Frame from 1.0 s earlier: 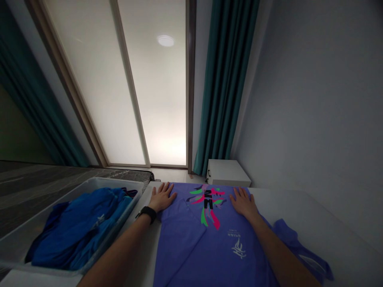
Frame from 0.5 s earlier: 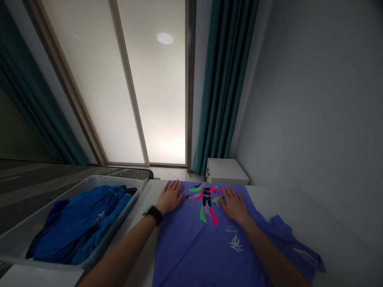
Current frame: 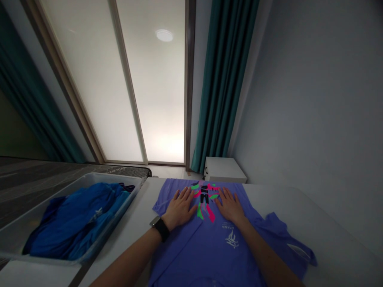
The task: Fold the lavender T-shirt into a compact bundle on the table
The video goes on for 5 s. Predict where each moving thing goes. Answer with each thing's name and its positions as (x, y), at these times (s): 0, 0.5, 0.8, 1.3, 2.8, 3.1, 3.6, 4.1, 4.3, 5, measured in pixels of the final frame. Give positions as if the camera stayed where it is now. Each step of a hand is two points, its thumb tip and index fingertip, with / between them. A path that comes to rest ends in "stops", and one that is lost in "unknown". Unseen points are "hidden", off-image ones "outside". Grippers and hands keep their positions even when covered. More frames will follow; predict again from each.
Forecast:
left hand: (198, 205)/(195, 192) (201, 221)/(199, 203) (201, 221)/(200, 203) (200, 221)/(199, 203) (269, 245)/(273, 235) (267, 243)/(266, 238) (267, 242)/(268, 240) (261, 237)/(267, 238) (264, 237)/(266, 237) (273, 250)/(271, 233)
right hand: (216, 199)/(220, 189) (217, 198)/(220, 188) (217, 213)/(218, 199) (222, 228)/(221, 211) (277, 221)/(276, 218) (276, 233)/(269, 232) (282, 247)/(272, 230) (289, 248)/(278, 230) (292, 254)/(286, 247) (304, 279)/(292, 271)

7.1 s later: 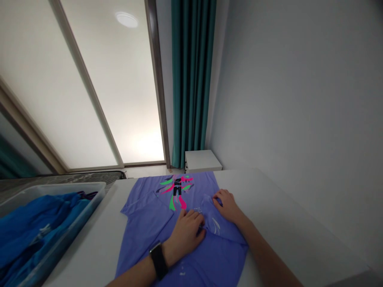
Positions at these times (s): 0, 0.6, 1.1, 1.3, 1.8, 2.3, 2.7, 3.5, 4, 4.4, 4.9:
left hand: (204, 232)/(203, 228) (197, 227)/(196, 229) (197, 223)/(198, 226) (191, 215)/(192, 218) (172, 204)/(174, 207) (175, 210)/(178, 214) (187, 217)/(185, 216) (181, 214)/(185, 208) (188, 234)/(195, 216) (190, 253)/(193, 222) (189, 252)/(194, 223)
right hand: (215, 199)/(213, 200) (218, 199)/(216, 200) (208, 194)/(208, 195) (204, 188)/(203, 188) (200, 193)/(194, 186) (197, 189)/(198, 185) (201, 189)/(200, 189) (201, 190)/(199, 191) (201, 190)/(199, 185) (201, 190)/(199, 185) (205, 190)/(207, 192)

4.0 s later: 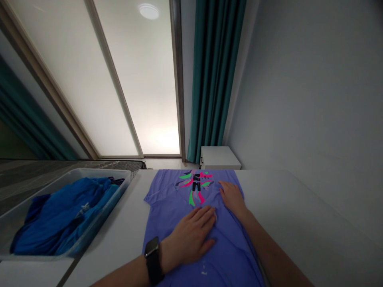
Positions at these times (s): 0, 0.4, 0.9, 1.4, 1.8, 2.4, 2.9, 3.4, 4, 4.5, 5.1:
left hand: (210, 233)/(217, 215) (212, 252)/(214, 221) (211, 252)/(215, 223) (211, 254)/(216, 224) (210, 268)/(217, 232) outside/(218, 251) (175, 216)/(183, 208) (229, 224)/(233, 206) (231, 227)/(228, 204) stops
right hand: (222, 188)/(219, 183) (222, 189)/(219, 183) (226, 189)/(227, 191) (228, 190)/(228, 191) (223, 204)/(217, 197) (220, 225)/(217, 206) (234, 217)/(227, 205) (250, 262)/(250, 243) outside/(243, 270) (252, 204)/(243, 200) (244, 193)/(242, 195)

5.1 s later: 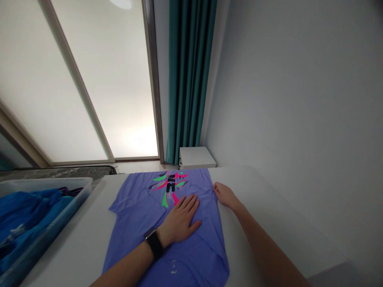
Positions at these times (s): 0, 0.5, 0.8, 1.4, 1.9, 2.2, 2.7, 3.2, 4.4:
left hand: (201, 224)/(202, 201) (200, 224)/(204, 204) (180, 196)/(180, 199) (177, 205)/(172, 207) (175, 205)/(174, 206) (175, 206)/(173, 207) (174, 197)/(171, 201) (176, 205)/(171, 208) (175, 205)/(171, 208)
right hand: (215, 189)/(213, 191) (219, 213)/(216, 213) (221, 246)/(220, 249) (224, 258)/(220, 257) (233, 271)/(219, 256) (227, 258)/(220, 257) (216, 256)/(206, 235) (219, 248)/(209, 228) (228, 260)/(226, 268)

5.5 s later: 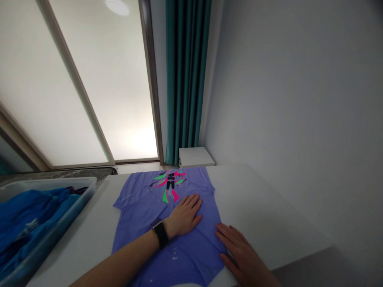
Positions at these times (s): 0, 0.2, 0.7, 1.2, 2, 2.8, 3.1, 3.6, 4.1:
left hand: (202, 217)/(204, 201) (202, 218)/(204, 201) (202, 217)/(204, 202) (195, 188)/(196, 186) (192, 180)/(190, 182) (209, 200)/(209, 188) (211, 202)/(208, 187) (201, 197)/(199, 184) (148, 207)/(150, 193)
right hand: (223, 257)/(213, 235) (221, 239)/(214, 230) (210, 188)/(206, 183) (209, 189)/(207, 189) (210, 188)/(209, 189) (220, 187)/(215, 185) (218, 188)/(213, 187) (217, 190)/(211, 190) (198, 199)/(194, 191)

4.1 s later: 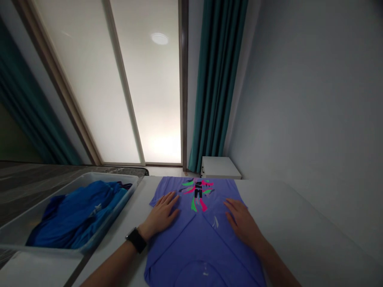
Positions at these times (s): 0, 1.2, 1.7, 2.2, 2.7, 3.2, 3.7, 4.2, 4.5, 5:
right hand: (227, 212)/(223, 203) (218, 229)/(215, 211) (222, 229)/(217, 211) (211, 259)/(209, 229) (208, 264)/(208, 233) (203, 264)/(207, 237) outside/(213, 264) outside outside (221, 224)/(219, 209)

